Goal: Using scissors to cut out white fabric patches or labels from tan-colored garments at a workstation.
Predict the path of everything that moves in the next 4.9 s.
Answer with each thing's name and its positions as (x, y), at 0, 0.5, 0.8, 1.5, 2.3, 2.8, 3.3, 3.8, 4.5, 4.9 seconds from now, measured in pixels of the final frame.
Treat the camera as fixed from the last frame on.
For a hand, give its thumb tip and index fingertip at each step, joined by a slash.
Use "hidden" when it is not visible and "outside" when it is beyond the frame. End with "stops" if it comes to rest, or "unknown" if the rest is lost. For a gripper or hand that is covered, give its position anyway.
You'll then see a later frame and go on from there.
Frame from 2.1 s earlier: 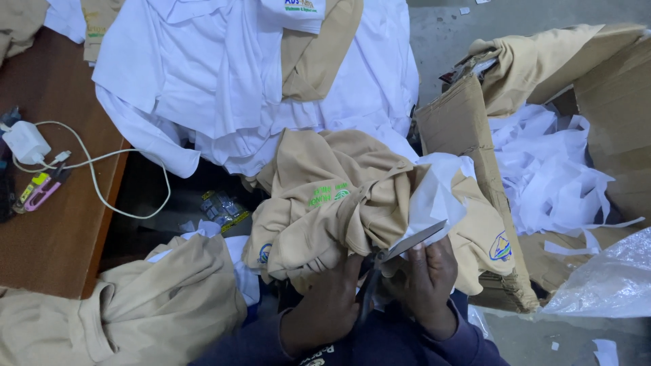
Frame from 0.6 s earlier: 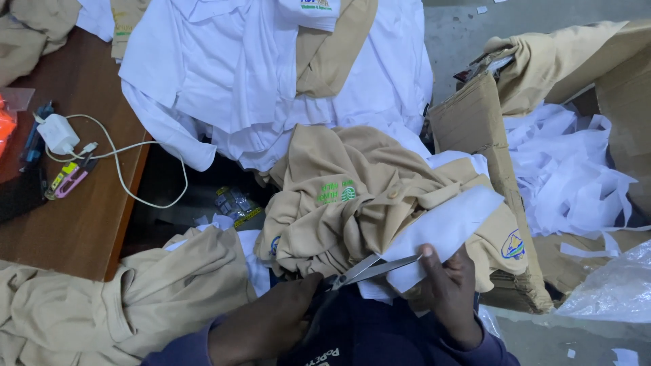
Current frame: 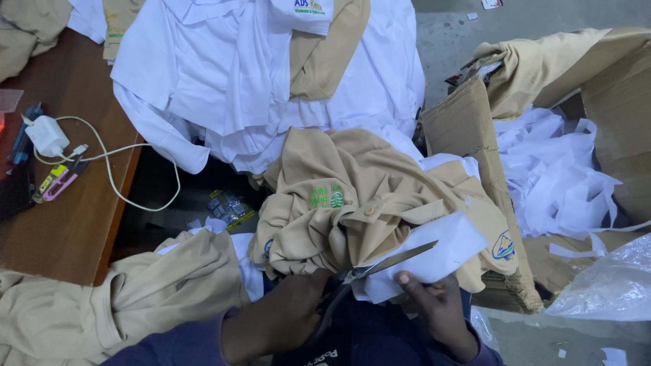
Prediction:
black-handled scissors: (355, 274) (369, 267) (371, 258) (373, 220) (371, 253) (366, 265) (340, 277) (350, 259) (350, 248) (346, 242)
tan polo shirt: (346, 208) (352, 208) (353, 207) (368, 219) (351, 217) (338, 226) (329, 224) (330, 221) stops
large white backing piece: (432, 252) (427, 262) (412, 265) (558, 168) hidden hidden hidden hidden hidden hidden
small white backing piece: hidden hidden hidden (443, 197) (439, 275) (412, 211) (388, 213) (391, 224) (384, 236) (374, 242)
left hand: (333, 309)/(334, 293) (347, 296)/(347, 273) (342, 288)/(345, 274) (368, 257)/(367, 227) (367, 301)/(372, 276) (358, 319)/(362, 292) (332, 331)/(334, 305) (344, 301)/(345, 281) (344, 283)/(335, 231) (344, 275)/(337, 235)
right hand: (401, 276)/(400, 286) (392, 286)/(394, 287) (379, 286)/(379, 265) (536, 187)/(549, 195) (437, 278)/(440, 277) (439, 185)/(396, 188) (422, 206)/(373, 206) (389, 234)/(414, 222) (409, 241)/(392, 261) (401, 246)/(376, 231)

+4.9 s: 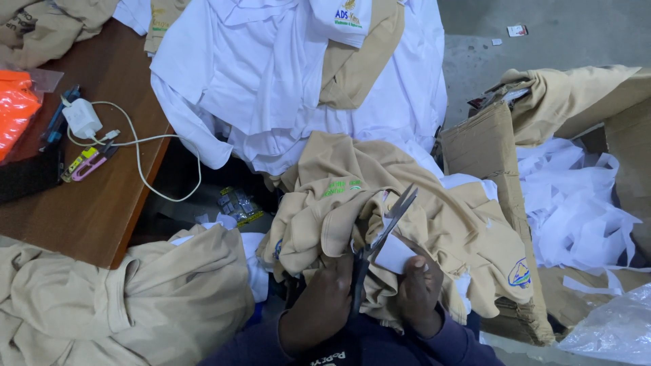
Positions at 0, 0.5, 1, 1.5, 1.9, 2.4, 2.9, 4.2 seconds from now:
black-handled scissors: (367, 251) (370, 256) (368, 262) (345, 233) (384, 221) (271, 250) outside (356, 193)
tan polo shirt: (351, 226) (349, 229) (343, 228) (347, 230) (355, 226) (288, 283) outside (161, 296)
tan polo shirt: hidden hidden hidden hidden hidden (403, 223) (403, 223) (386, 215)
small white backing piece: (395, 254) (414, 233) (421, 234) (449, 230) hidden hidden hidden hidden
left hand: (363, 284)/(359, 242) (361, 294)/(360, 281) (364, 306)/(360, 286) (354, 269)/(349, 237) (399, 255)/(367, 207) (319, 288)/(280, 227) outside (366, 227)/(348, 199)
right hand: (424, 260)/(396, 243) (399, 235)/(407, 226) (405, 233)/(418, 237) (444, 227)/(458, 222) (636, 221)/(643, 234) (362, 240)/(369, 251) (289, 250)/(281, 244) (492, 207)/(490, 203)

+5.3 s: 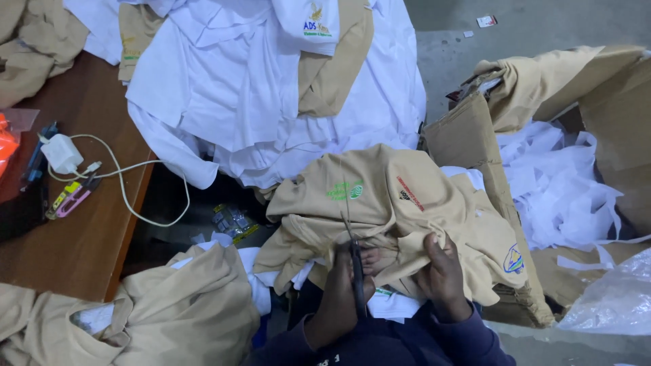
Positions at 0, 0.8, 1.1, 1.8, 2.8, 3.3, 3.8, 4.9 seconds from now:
black-handled scissors: (353, 242) (326, 201) (332, 202) (321, 207) (317, 203) (314, 220) (350, 191) (364, 235)
tan polo shirt: (366, 213) (351, 232) (339, 232) (350, 233) (347, 237) (343, 235) (340, 231) (332, 229)
large white backing piece: hidden (397, 227) (408, 231) (379, 237) (383, 232) (384, 232) (389, 229) (392, 232)
left hand: (367, 277)/(362, 246) (375, 213)/(363, 185) (358, 219)/(349, 194) (356, 227)/(334, 209) (354, 233)/(334, 204) (350, 256)/(341, 234) (364, 234)/(352, 205) (373, 283)/(369, 239)
right hand: (427, 231)/(410, 222) (432, 233)/(398, 229) (424, 213)/(380, 225) (427, 215)/(437, 195) (373, 272)/(377, 243) (345, 278)/(365, 243) (343, 284)/(364, 245) (378, 255)/(367, 258)

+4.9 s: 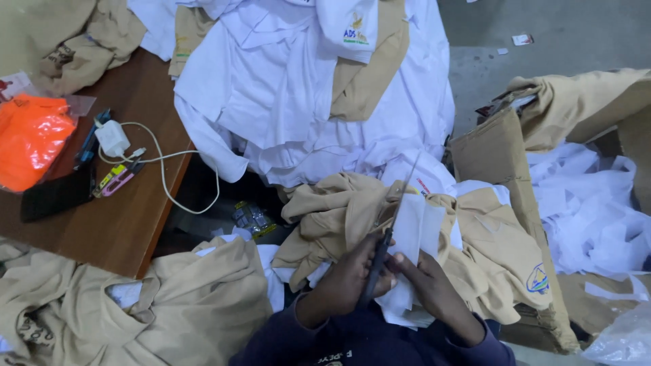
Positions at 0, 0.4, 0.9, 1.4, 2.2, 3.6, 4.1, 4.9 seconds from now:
black-handled scissors: (388, 234) (347, 304) (355, 299) (371, 281) (388, 266) (327, 151) (371, 224) (363, 202)
tan polo shirt: (356, 226) (363, 223) (359, 225) (360, 221) (354, 218) (388, 222) (368, 215) (368, 218)
large white backing piece: (415, 234) (430, 225) (427, 227) (430, 231) (433, 233) (405, 210) (432, 224) (419, 192)
left hand: (393, 281)/(391, 239) (339, 336)/(350, 318) (335, 336)/(339, 331) (355, 326)/(368, 303) (382, 304)/(386, 269) (370, 172)/(357, 162) (404, 258)/(389, 228) (369, 228)/(364, 206)
right hand: (400, 255)/(387, 258) (437, 220)/(421, 215) (426, 228)/(414, 218) (420, 240)/(407, 239) (416, 259)/(417, 277) (405, 277)/(404, 285) (482, 195)/(470, 188) (373, 232)/(377, 219)

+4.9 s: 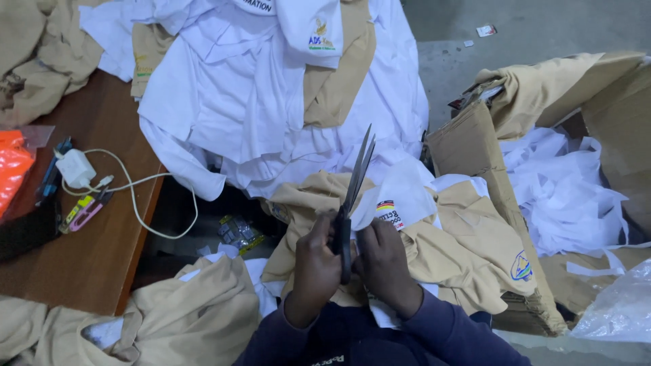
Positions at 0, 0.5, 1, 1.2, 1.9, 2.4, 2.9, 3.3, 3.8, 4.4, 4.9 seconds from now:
black-handled scissors: (344, 213) (364, 282) (373, 272) (383, 264) (384, 260) (349, 271) (347, 299) (356, 301) (369, 301) (364, 307) (360, 307)
large white backing piece: (399, 198) (437, 193) (432, 201) (435, 204) (439, 219) (425, 249) (438, 259) (440, 267) (444, 275) (444, 273) (437, 271)
left hand: (352, 239)/(345, 217) (348, 320)/(355, 299) (359, 314)/(373, 279) (369, 306)/(382, 261) (372, 296)/(379, 255) (311, 273)/(320, 250) (338, 334)/(344, 306) (341, 335)/(347, 307) (350, 331)/(361, 297) (343, 344)/(358, 297) (332, 340)/(341, 320)
right hand: (357, 241)/(360, 228) (432, 204)/(419, 215) (422, 220)/(405, 214) (422, 233)/(405, 225) (418, 253)/(423, 266) (432, 244)/(415, 243) (424, 269)/(428, 278) (424, 278)/(419, 268) (425, 290)/(418, 277) (431, 295)/(425, 291) (426, 286)/(422, 288)

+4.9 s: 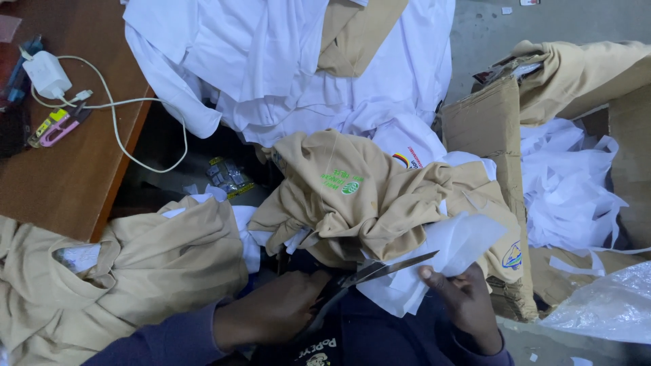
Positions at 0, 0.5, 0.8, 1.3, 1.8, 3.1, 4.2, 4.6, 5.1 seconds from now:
black-handled scissors: (353, 279) (361, 278) (363, 276) (373, 270) (387, 261) (368, 160) (334, 258) (341, 240) (345, 238)
tan polo shirt: (351, 198) (349, 199) (349, 199) (348, 200) (352, 197) (355, 199) (333, 187) (326, 185) (322, 191)
large white backing piece: (439, 254) (435, 258) (434, 259) (434, 262) (428, 269) hidden hidden hidden hidden
left hand: (320, 308)/(331, 289) (336, 309)/(354, 276) (345, 306)/(345, 288) (362, 308)/(377, 267) (371, 291)/(389, 252) (371, 204)/(373, 171) (314, 301)/(320, 283) (335, 284)/(340, 251) (339, 284)/(339, 258)
right hand: (425, 268)/(420, 269) (418, 277)/(413, 276) (417, 278)/(412, 265) (403, 282)/(402, 276) (395, 284)/(392, 281) (432, 181)/(413, 169) (414, 196)/(405, 209) (389, 220)/(378, 203) (376, 235)/(376, 214)

